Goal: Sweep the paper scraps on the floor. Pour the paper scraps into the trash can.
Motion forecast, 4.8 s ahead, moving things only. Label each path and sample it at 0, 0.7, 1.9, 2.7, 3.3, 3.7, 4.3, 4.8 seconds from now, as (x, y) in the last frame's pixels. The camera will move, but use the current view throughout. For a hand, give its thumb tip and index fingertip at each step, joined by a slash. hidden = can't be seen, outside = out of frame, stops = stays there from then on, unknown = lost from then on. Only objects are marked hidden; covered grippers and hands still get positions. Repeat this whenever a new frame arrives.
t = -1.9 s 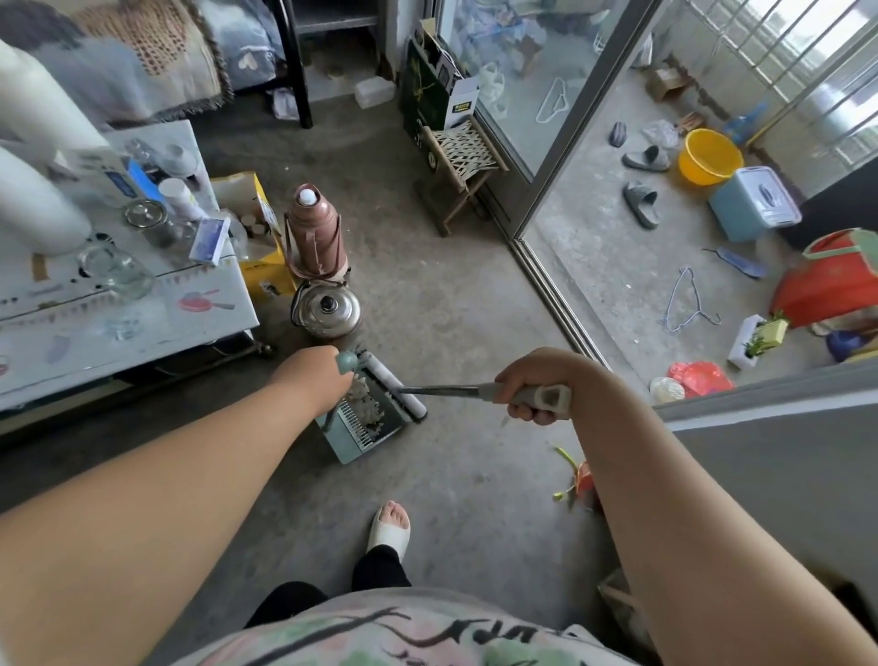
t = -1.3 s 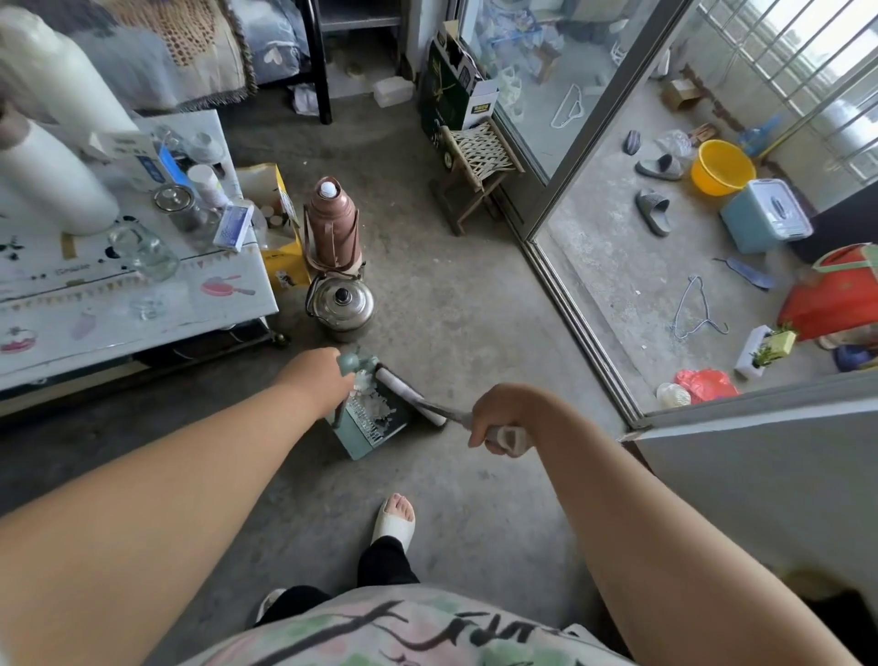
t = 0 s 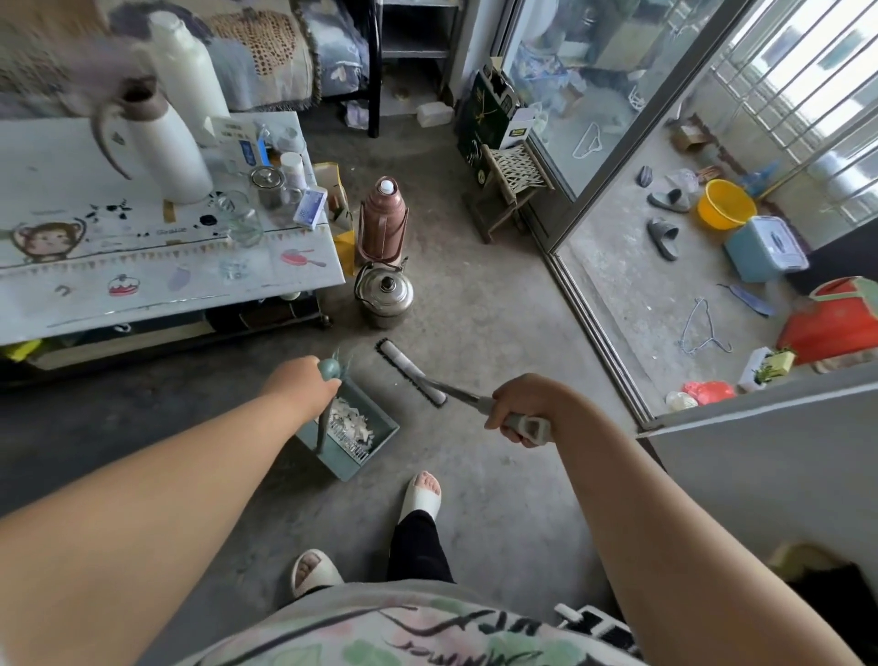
white broom with metal pole: (456, 393) (441, 423) (454, 434) (432, 412) (281, 493) (92, 574) outside outside
green long-handled dustpan: (346, 428) (349, 445) (379, 443) (347, 501) (194, 580) outside outside outside
pile of white paper scraps: (348, 426) (351, 436) (378, 440) (350, 491) (195, 568) outside outside outside
left hand: (337, 376)/(320, 380) (329, 403)/(307, 396) (349, 423)/(335, 438) (282, 483)/(266, 505) (107, 590)/(110, 606) outside outside outside
right hand: (492, 429)/(497, 425) (504, 437)/(504, 440) (482, 450)/(484, 448) (439, 419)/(441, 411) (278, 457)/(275, 460) (87, 540)/(63, 555) outside outside

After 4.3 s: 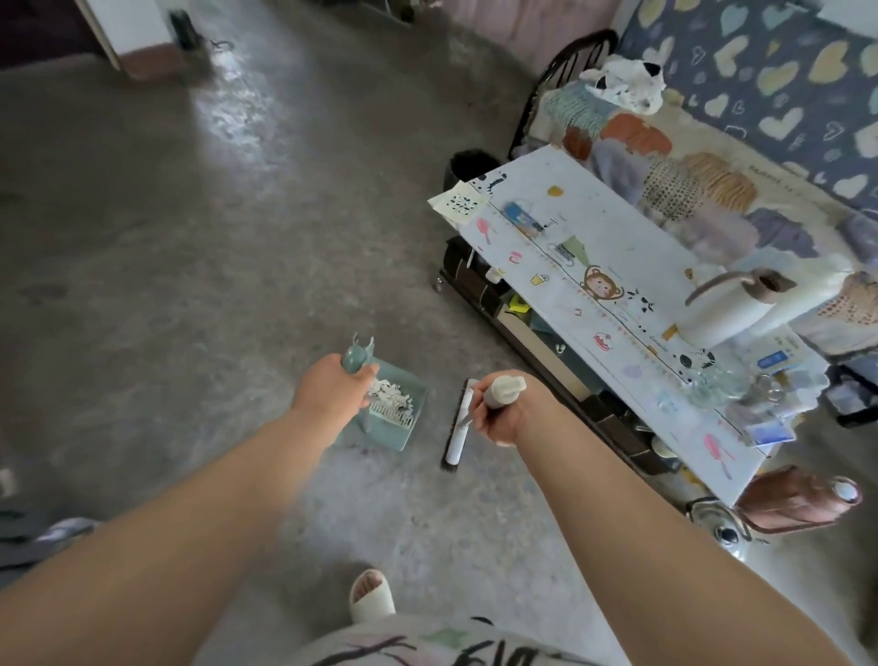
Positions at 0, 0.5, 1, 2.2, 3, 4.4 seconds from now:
white broom with metal pole: (469, 417) (443, 335) (465, 244) (321, 121) (337, 51) outside
green long-handled dustpan: (388, 404) (374, 340) (410, 258) (266, 92) (290, 12) outside
pile of white paper scraps: (391, 400) (379, 336) (415, 254) (268, 91) (291, 11) outside
left hand: (372, 363)/(367, 379) (350, 301)/(347, 315) (374, 221)/(371, 233) (244, 61)/(237, 79) outside/(259, 3) outside
right hand: (476, 398)/(475, 390) (442, 317)/(444, 310) (466, 232)/(466, 222) (330, 111)/(330, 99) (342, 34)/(343, 26) outside

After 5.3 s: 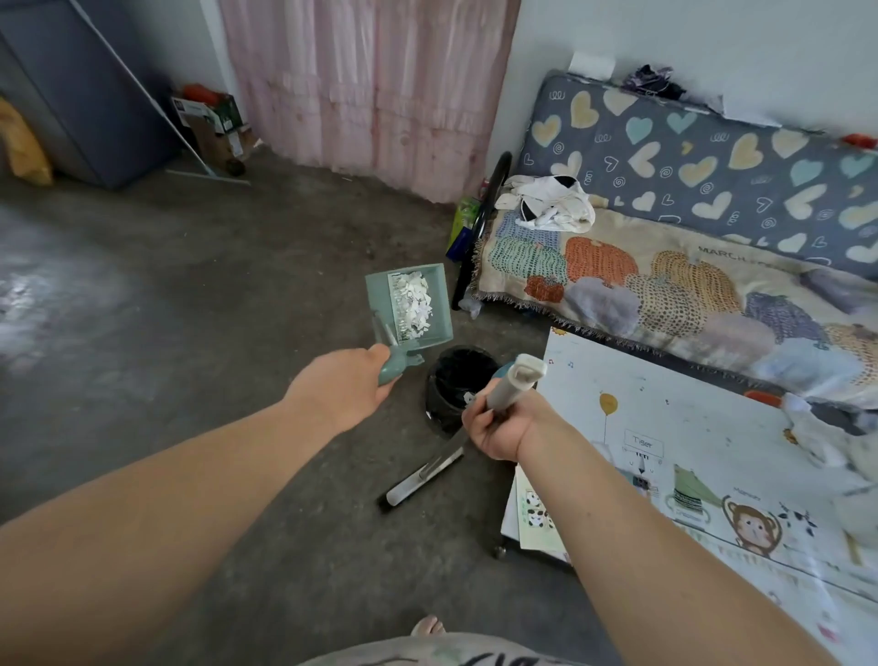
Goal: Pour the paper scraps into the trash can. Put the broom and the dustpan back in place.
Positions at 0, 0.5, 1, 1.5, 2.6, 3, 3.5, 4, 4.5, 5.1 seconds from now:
white broom with metal pole: (460, 439) (483, 417) (472, 414) (461, 408) (491, 429) (512, 421) (518, 433) (516, 428) (509, 424) (509, 432)
green long-handled dustpan: (407, 310) (443, 307) (438, 295) (419, 287) (458, 325) (471, 337) (480, 335) stops
pile of white paper scraps: (414, 303) (449, 304) (445, 291) (428, 286) (463, 333) (471, 347) (478, 362) (490, 385) (464, 400) (464, 400)
left hand: (397, 368)/(377, 362) (431, 355)/(411, 350) (424, 345)/(404, 339) (415, 325)/(397, 317) (442, 376)/(452, 384) (459, 425)/(460, 429) (465, 434)/(475, 439) (465, 427)/(477, 432) (447, 392)/(463, 400) (453, 385)/(471, 396)
right hand: (480, 393)/(482, 395) (501, 375)/(494, 375) (494, 367)/(498, 370) (485, 365)/(487, 367) (522, 399)/(525, 401) (532, 407)/(542, 408) (540, 418)/(550, 419) (538, 413)/(549, 413) (534, 402)/(544, 403) (535, 403)/(544, 405)

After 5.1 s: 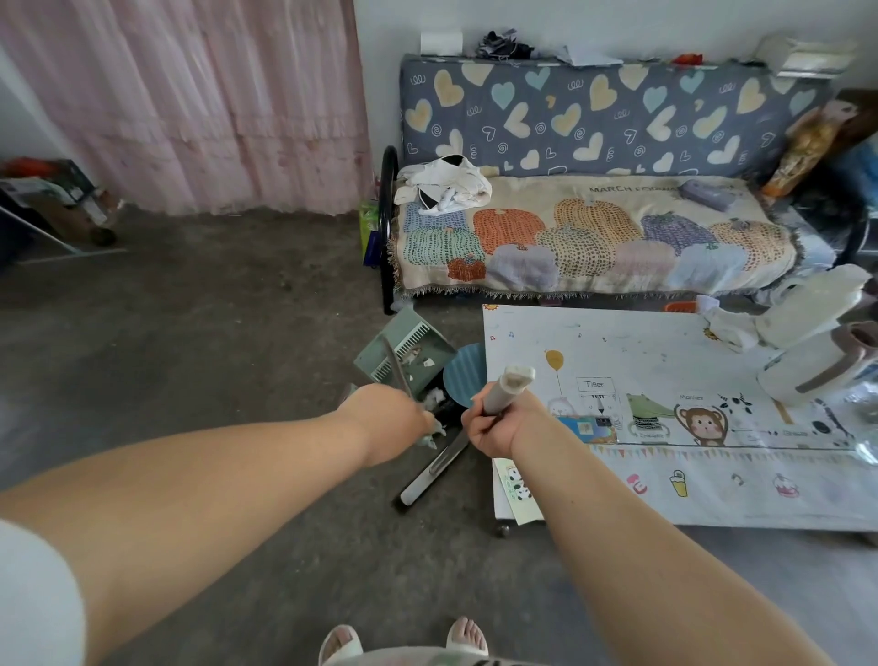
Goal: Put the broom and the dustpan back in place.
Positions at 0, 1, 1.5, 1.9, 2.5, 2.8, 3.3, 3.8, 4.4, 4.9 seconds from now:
white broom with metal pole: (462, 437) (448, 429) (432, 430) (401, 436) (345, 429) (309, 425) (239, 410) (189, 405) (139, 413) (183, 395)
green long-handled dustpan: (405, 353) (387, 342) (349, 378) (299, 425) (275, 511) (273, 520) (287, 523) (245, 508) (201, 519) (213, 503)
left hand: (393, 411)/(415, 414) (369, 381)/(391, 381) (335, 328)/(319, 327) (276, 322)/(258, 321) (249, 407)/(230, 402) (252, 445)/(230, 427) (248, 454)/(232, 429) (226, 449)/(229, 400) (178, 443)/(187, 398) (184, 428)/(202, 394)
right hand: (478, 399)/(486, 399) (466, 388)/(472, 389) (443, 381)/(441, 380) (397, 386)/(395, 394) (316, 390)/(334, 383) (263, 380)/(294, 383) (225, 379)/(227, 378) (165, 375)/(176, 379) (88, 404)/(134, 387) (143, 379)/(169, 398)

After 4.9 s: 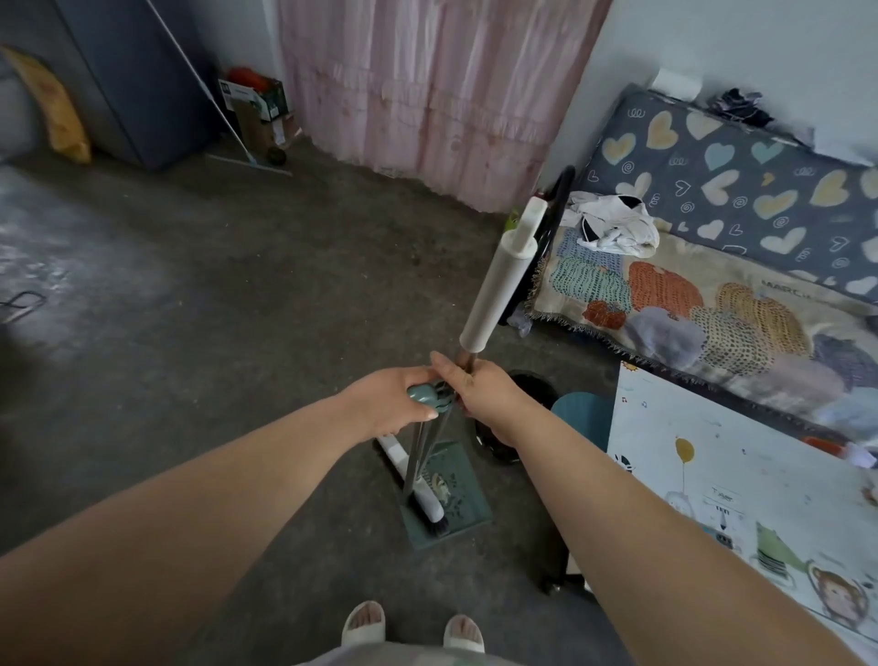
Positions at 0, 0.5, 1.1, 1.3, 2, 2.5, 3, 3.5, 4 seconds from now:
white broom with metal pole: (454, 380) (491, 373) (518, 368) (509, 367) (379, 413) (194, 469) outside outside outside
green long-handled dustpan: (440, 492) (492, 488) (540, 488) (536, 492) (436, 520) (290, 584) (90, 652) outside outside
left hand: (435, 408)/(449, 379) (471, 402)/(472, 358) (506, 398)/(502, 354) (497, 401)/(483, 356) (378, 452)/(354, 415) (209, 502)/(169, 519) outside outside outside
right hand: (431, 352)/(435, 375) (464, 346)/(477, 376) (498, 359)/(494, 368) (491, 368)/(489, 376) (363, 416)/(374, 409) (164, 461)/(179, 451) outside outside outside

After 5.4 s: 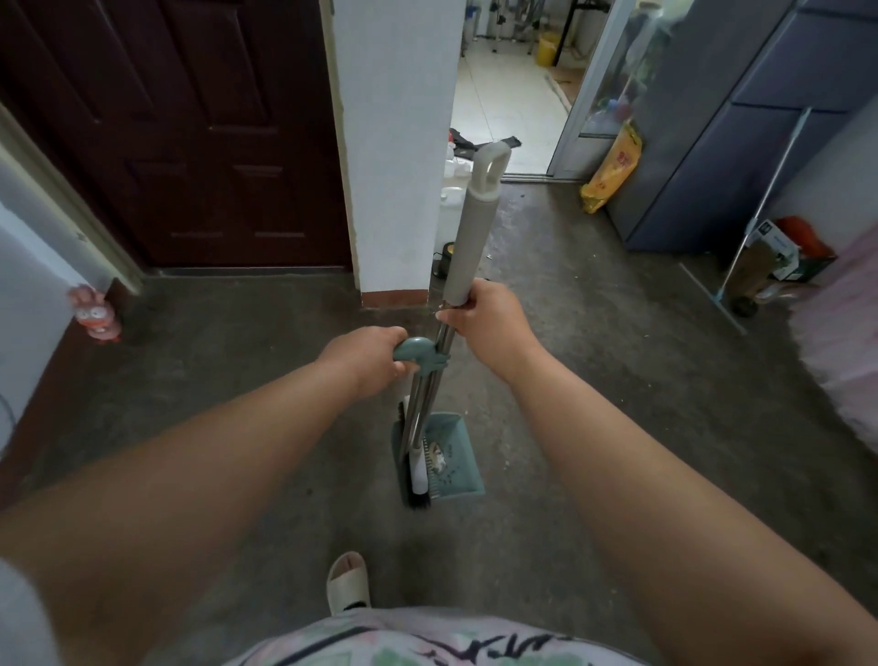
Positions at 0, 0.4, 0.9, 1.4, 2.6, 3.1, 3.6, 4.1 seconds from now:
white broom with metal pole: (443, 341) (386, 278) (385, 228) (417, 179) (377, 143) (374, 144) (367, 134) (367, 134)
green long-handled dustpan: (438, 455) (376, 384) (380, 324) (418, 276) (377, 214) (373, 208) (369, 213) (370, 216)
left hand: (417, 363)/(407, 358) (368, 305)/(359, 299) (368, 261)/(357, 257) (400, 220)/(388, 216) (355, 180)/(364, 176) (357, 188)/(362, 185) (349, 189)/(360, 184) (350, 188)/(361, 183)
right hand: (440, 311)/(446, 306) (387, 254)/(390, 245) (386, 211)/(387, 195) (419, 158)/(413, 146) (386, 132)/(381, 121) (377, 134)/(377, 126) (380, 118)/(378, 113) (370, 111)/(379, 109)

